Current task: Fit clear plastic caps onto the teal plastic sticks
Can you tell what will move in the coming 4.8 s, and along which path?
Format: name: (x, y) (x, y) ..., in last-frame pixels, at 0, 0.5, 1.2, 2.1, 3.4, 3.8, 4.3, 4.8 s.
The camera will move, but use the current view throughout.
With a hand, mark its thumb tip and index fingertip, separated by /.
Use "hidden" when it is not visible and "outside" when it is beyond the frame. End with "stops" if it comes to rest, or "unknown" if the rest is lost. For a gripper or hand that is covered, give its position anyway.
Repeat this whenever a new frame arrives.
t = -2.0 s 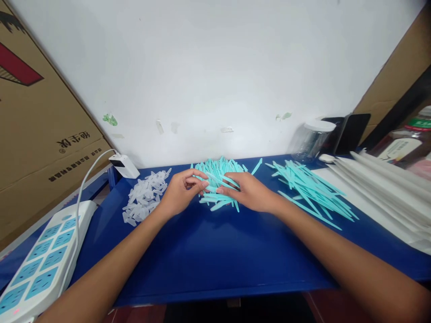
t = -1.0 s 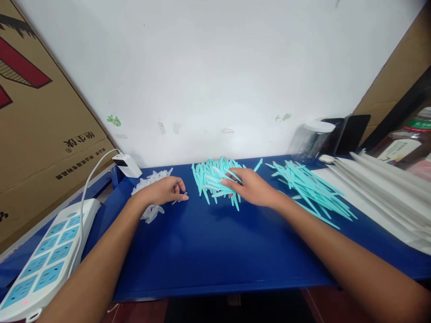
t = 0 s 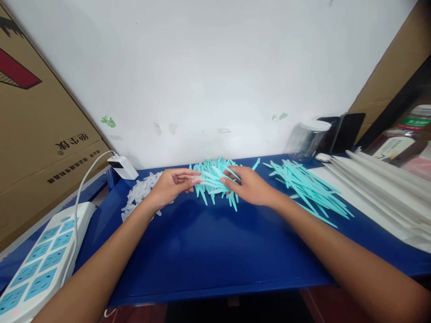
bunch of teal plastic sticks: (222, 179) (221, 180) (220, 178) (223, 181) (221, 210) (219, 208) (218, 211) (218, 199)
clear plastic cap: hidden hidden hidden (162, 185) (206, 180) (202, 184) (212, 190) hidden
left hand: (200, 181)/(201, 176) (200, 177)/(202, 178) (203, 177)/(201, 179) (171, 194)/(165, 189) (203, 179)/(202, 176) (203, 178)/(201, 181) (212, 187)/(209, 191) (202, 173)/(204, 179)
right hand: (221, 179)/(230, 184) (221, 179)/(228, 183) (219, 182)/(222, 182) (222, 177)/(233, 183) (216, 190)/(216, 206) (218, 192)/(217, 205) (218, 200)/(212, 205) (222, 202)/(213, 200)

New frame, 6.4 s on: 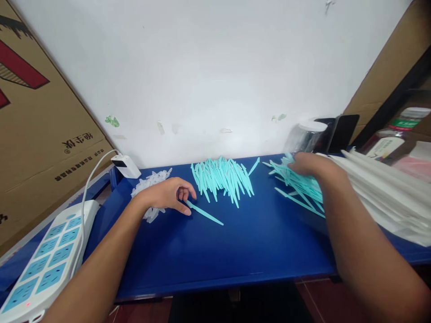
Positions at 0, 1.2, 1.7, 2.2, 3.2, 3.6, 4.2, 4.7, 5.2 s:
bunch of teal plastic sticks: hidden hidden hidden hidden hidden hidden (240, 174) (244, 165) (233, 164)
capped teal plastic stick: (205, 214) (272, 185) (271, 185) hidden hidden hidden hidden hidden hidden
teal plastic stick: (254, 166) (254, 166) (254, 166) (254, 166) (254, 173) (254, 175) hidden hidden hidden
clear plastic cap: hidden (165, 204) (170, 205) (171, 204) (171, 204) (172, 203) (172, 203) (174, 203) (179, 199)
left hand: (192, 216)/(194, 201) (166, 207)/(161, 197) (169, 206)/(163, 198) (171, 206)/(164, 198) (172, 204)/(163, 201) (172, 205)/(163, 202) (173, 205)/(164, 202) (173, 205)/(167, 203) (178, 202)/(172, 202)

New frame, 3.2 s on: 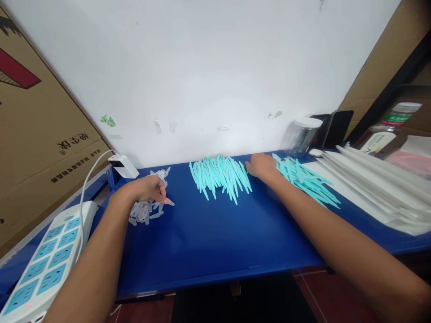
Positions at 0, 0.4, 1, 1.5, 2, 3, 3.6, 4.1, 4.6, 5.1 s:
bunch of teal plastic sticks: hidden hidden (238, 172) (242, 163) (231, 162) (228, 163) (228, 163) (229, 163) (227, 164) (224, 166)
clear plastic cap: (170, 203) (171, 202) (171, 202) (173, 202) (178, 197) (193, 179) hidden hidden (193, 169) (194, 170)
left hand: (171, 203)/(162, 200) (171, 204)/(162, 201) (172, 203)/(163, 201) (172, 204)/(166, 201) (177, 200)/(171, 200) (196, 181)/(192, 180) (191, 175)/(182, 183) (198, 175)/(195, 170) (196, 166)/(195, 176) (197, 165)/(197, 177)
right hand: (247, 163)/(255, 162) (249, 168)/(255, 170) (233, 177)/(239, 179) (241, 169)/(243, 172) (228, 169)/(234, 175) (224, 170)/(231, 178) (225, 167)/(232, 176) (225, 167)/(234, 175) (224, 170)/(226, 177) (222, 174)/(233, 180)

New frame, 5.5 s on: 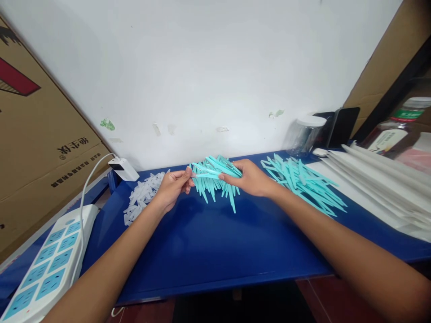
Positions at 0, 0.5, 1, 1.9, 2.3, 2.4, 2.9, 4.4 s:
clear plastic cap: (192, 173) (193, 173) (197, 171) (202, 179) hidden hidden hidden hidden
clear plastic cap: hidden hidden hidden hidden (175, 196) (177, 197) (190, 174) (190, 170)
left hand: (193, 168)/(196, 178) (194, 168)/(197, 181) (196, 173)/(196, 170) (201, 179)/(201, 179) (175, 200)/(173, 193) (179, 200)/(175, 196) (190, 170)/(191, 171) (189, 171)/(188, 172)

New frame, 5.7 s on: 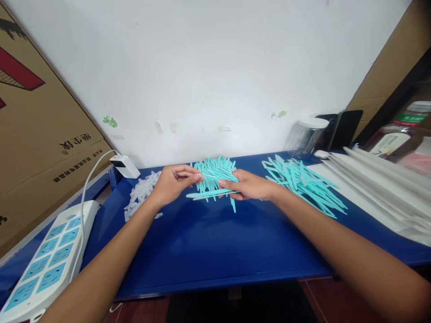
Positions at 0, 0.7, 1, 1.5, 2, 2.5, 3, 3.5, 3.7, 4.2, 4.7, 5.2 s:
bunch of teal plastic sticks: (220, 180) (221, 179) (221, 181) (221, 183) (219, 183) (224, 183) (222, 182) (225, 173) (253, 152) (310, 172) (310, 166) (310, 160)
left hand: (201, 176)/(200, 175) (199, 175)/(198, 170) (203, 180)/(202, 175) (207, 186)/(202, 183) (198, 186)/(197, 178) (159, 209)/(158, 203) (170, 207)/(166, 203) (172, 207)/(167, 204) (172, 206)/(167, 203) (173, 207)/(169, 203) (174, 206)/(170, 202) (175, 204)/(170, 201)
right hand: (218, 185)/(231, 193) (220, 185)/(237, 194) (219, 188)/(236, 194) (217, 195)/(235, 195) (217, 193)/(235, 198) (220, 187)/(223, 198) (219, 188)/(225, 190) (223, 178)/(233, 183) (251, 157)/(260, 170) (303, 173)/(310, 178) (302, 165)/(311, 175) (306, 162)/(315, 167)

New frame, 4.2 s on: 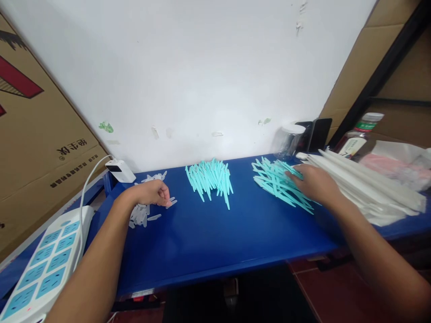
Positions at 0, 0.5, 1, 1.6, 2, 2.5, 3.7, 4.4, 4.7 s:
bunch of teal plastic sticks: (292, 172) (292, 167) (291, 162) (265, 150) (217, 169) (218, 175) (218, 177) stops
clear plastic cap: (172, 199) (173, 199) (173, 198) (178, 195) (190, 180) (199, 176) (200, 178) (202, 182) hidden
clear plastic cap: (174, 203) (175, 202) (175, 201) hidden hidden hidden (187, 203) stops
left hand: (171, 208)/(167, 205) (172, 207)/(167, 204) (173, 205)/(168, 204) (178, 201)/(173, 200) (194, 184)/(192, 183) (199, 179)/(200, 173) (199, 175)/(197, 178) (204, 188)/(201, 182) (190, 208)/(182, 204)
right hand: (286, 173)/(293, 177) (285, 166)/(293, 175) (289, 164)/(296, 167) (260, 153)/(266, 160) (216, 171)/(223, 178) (218, 176)/(222, 183) (217, 178)/(226, 183) (214, 180)/(220, 185) (214, 183)/(222, 183)

